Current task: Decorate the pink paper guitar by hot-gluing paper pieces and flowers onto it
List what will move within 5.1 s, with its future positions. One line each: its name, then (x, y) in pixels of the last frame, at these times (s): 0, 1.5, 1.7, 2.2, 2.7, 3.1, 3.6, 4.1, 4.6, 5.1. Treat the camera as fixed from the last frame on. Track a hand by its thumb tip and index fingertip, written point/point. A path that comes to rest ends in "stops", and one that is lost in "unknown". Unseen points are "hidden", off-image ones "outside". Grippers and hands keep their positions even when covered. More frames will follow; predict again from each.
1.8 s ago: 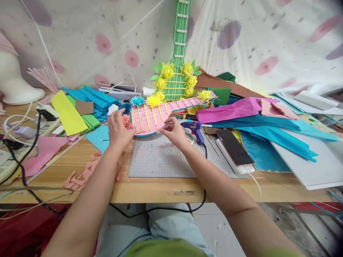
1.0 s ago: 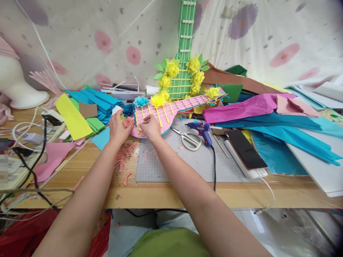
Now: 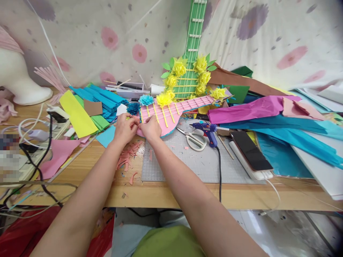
left hand: (135, 124)/(138, 125) (137, 122)/(133, 116) (127, 119)/(125, 113) (139, 123)/(137, 126) (148, 133)/(147, 129) (149, 133)/(149, 131) stops
right hand: (141, 124)/(147, 121) (174, 132)/(173, 130) (178, 133)/(177, 131) (185, 135)/(184, 136) (188, 136)/(185, 136) (188, 137)/(184, 137) (188, 137)/(185, 137) (188, 136)/(184, 136) (155, 139)/(152, 133) (152, 135)/(149, 134)

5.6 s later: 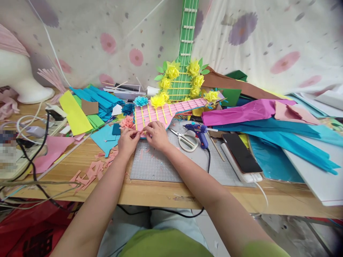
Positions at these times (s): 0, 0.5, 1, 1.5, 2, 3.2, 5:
blue hot glue gun: (198, 131) (198, 131) (198, 131) (198, 131) (198, 131) (183, 137) (200, 131)
small pink paper strip: (141, 133) (141, 132) (140, 131) (131, 126) (141, 130) (156, 137) (157, 135)
left hand: (140, 132)/(140, 133) (140, 132)/(140, 132) (140, 133)/(140, 132) (129, 128)/(129, 127) (141, 130)/(140, 129) (158, 138)/(151, 133) (159, 137)/(153, 129)
right hand: (146, 132)/(143, 131) (146, 132)/(142, 131) (144, 133)/(140, 132) (144, 133)/(142, 134) (168, 132)/(162, 132) (176, 143)/(176, 141) (194, 133)/(197, 132)

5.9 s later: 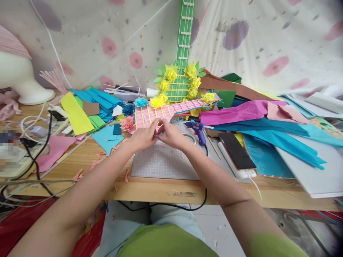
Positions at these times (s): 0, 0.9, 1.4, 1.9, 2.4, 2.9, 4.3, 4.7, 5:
small pink paper strip: (158, 130) (151, 130) (144, 122) (135, 123) (133, 123) (134, 119) (132, 118) (132, 118) hidden
left hand: (154, 137)/(159, 119) (148, 134)/(148, 118) (134, 125)/(129, 109) (130, 121)/(130, 118) (129, 124)/(132, 123) stops
right hand: (158, 137)/(157, 127) (155, 132)/(152, 126) (145, 121)/(149, 117) (138, 124)/(141, 122) (136, 123)/(139, 123) (138, 116)/(136, 116) (136, 114)/(134, 116) (140, 115)/(133, 117) (138, 118)/(135, 120)

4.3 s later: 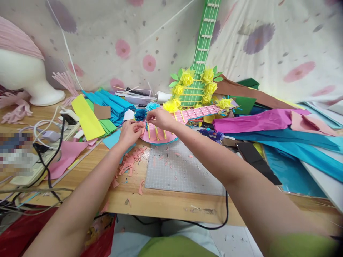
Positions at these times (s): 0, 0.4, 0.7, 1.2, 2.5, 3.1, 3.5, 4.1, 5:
left hand: (140, 129)/(143, 127) (141, 129)/(143, 127) (140, 129)/(143, 127) (141, 129)/(143, 127) (139, 130)/(141, 129) (143, 131)/(140, 128) (143, 130)/(141, 128) (144, 130)/(139, 123) (144, 130)/(138, 121)
right hand: (150, 120)/(147, 122) (154, 121)/(146, 123) (152, 123)/(149, 125) (157, 126)/(155, 126) (143, 124)/(143, 126) (142, 125)/(142, 128) (147, 119)/(140, 118) (150, 130)/(145, 119) (152, 130)/(145, 118)

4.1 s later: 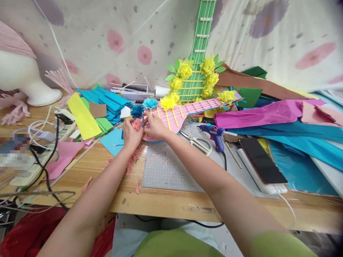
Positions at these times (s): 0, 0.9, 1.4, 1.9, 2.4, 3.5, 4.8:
left hand: (141, 128)/(135, 121) (141, 128)/(133, 119) (123, 113)/(124, 116) (147, 132)/(147, 133) (148, 137)/(147, 136) stops
right hand: (146, 128)/(141, 116) (148, 128)/(141, 116) (171, 129)/(169, 128) (194, 143)/(190, 145) (211, 154)/(222, 156) (219, 136)/(225, 144) (151, 135)/(150, 135)

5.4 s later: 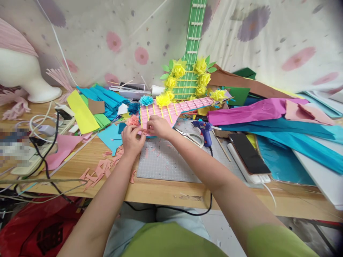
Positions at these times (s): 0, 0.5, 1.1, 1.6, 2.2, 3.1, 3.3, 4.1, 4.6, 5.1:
blue hot glue gun: (204, 128) (204, 128) (204, 128) (204, 128) (202, 127) (184, 136) (184, 136) (183, 135) (210, 127) (205, 125)
small pink paper strip: (144, 131) (144, 131) (152, 131) (152, 133) (157, 137) (159, 137) (159, 137) (160, 137) (154, 135) (129, 126)
left hand: (142, 133)/(143, 131) (141, 134)/(144, 131) (149, 131)/(149, 126) (152, 132)/(151, 133) (159, 136)/(157, 135) (161, 137)/(158, 137) (161, 137)/(158, 137) (163, 137)/(160, 138) (156, 135)/(154, 134) (131, 125)/(129, 125)
right hand: (146, 130)/(148, 130) (144, 131)/(148, 131) (153, 135)/(155, 133) (175, 138)/(177, 138) (197, 133)/(202, 133) (179, 142)/(181, 144) (178, 142)/(180, 143) (177, 141)/(178, 142) (204, 130)/(206, 133) (209, 122)/(227, 113)

